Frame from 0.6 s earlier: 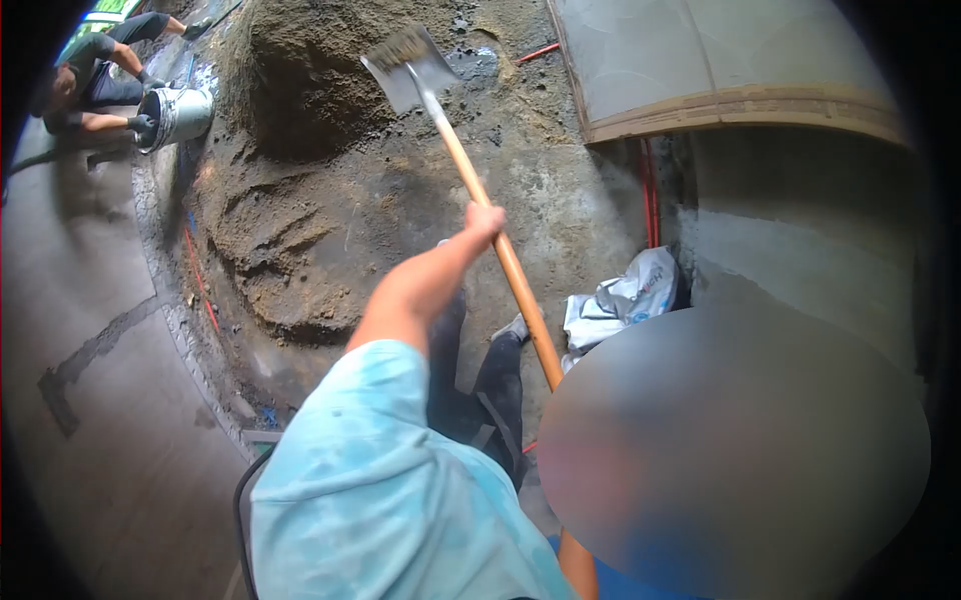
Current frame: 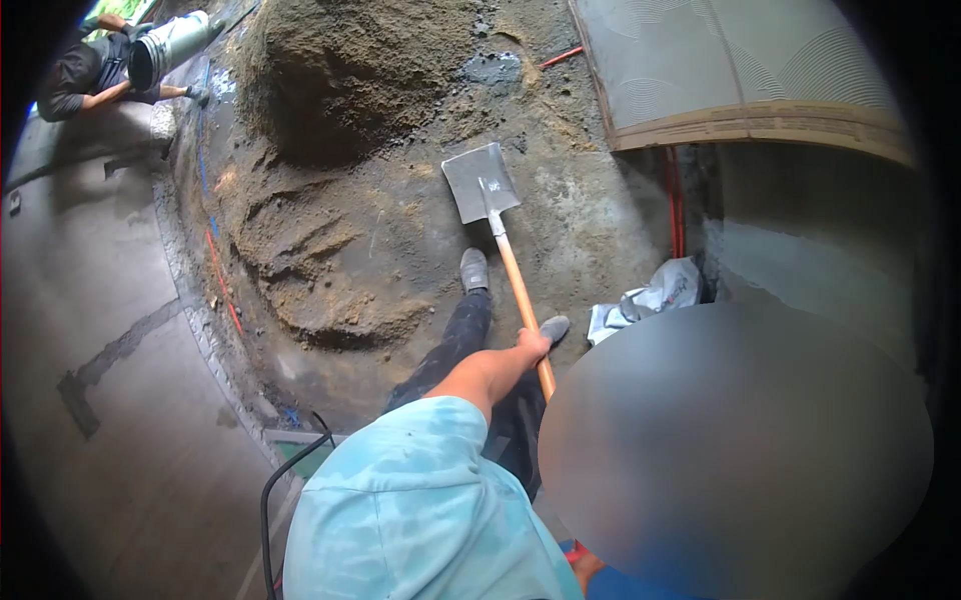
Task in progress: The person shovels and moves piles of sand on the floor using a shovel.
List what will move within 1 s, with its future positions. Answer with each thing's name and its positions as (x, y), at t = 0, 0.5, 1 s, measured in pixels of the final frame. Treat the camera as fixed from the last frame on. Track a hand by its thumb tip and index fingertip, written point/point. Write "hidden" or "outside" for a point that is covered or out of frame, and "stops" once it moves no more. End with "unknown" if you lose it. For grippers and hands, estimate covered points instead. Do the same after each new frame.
wooden-handled metal shovel: (522, 304) (526, 248) (457, 255)
left hand: (541, 336)/(528, 332) (524, 210)/(519, 211) (465, 219)/(456, 213)
right hand: (599, 536)/(597, 536) (590, 458)/(594, 459) (600, 471)/(627, 467)

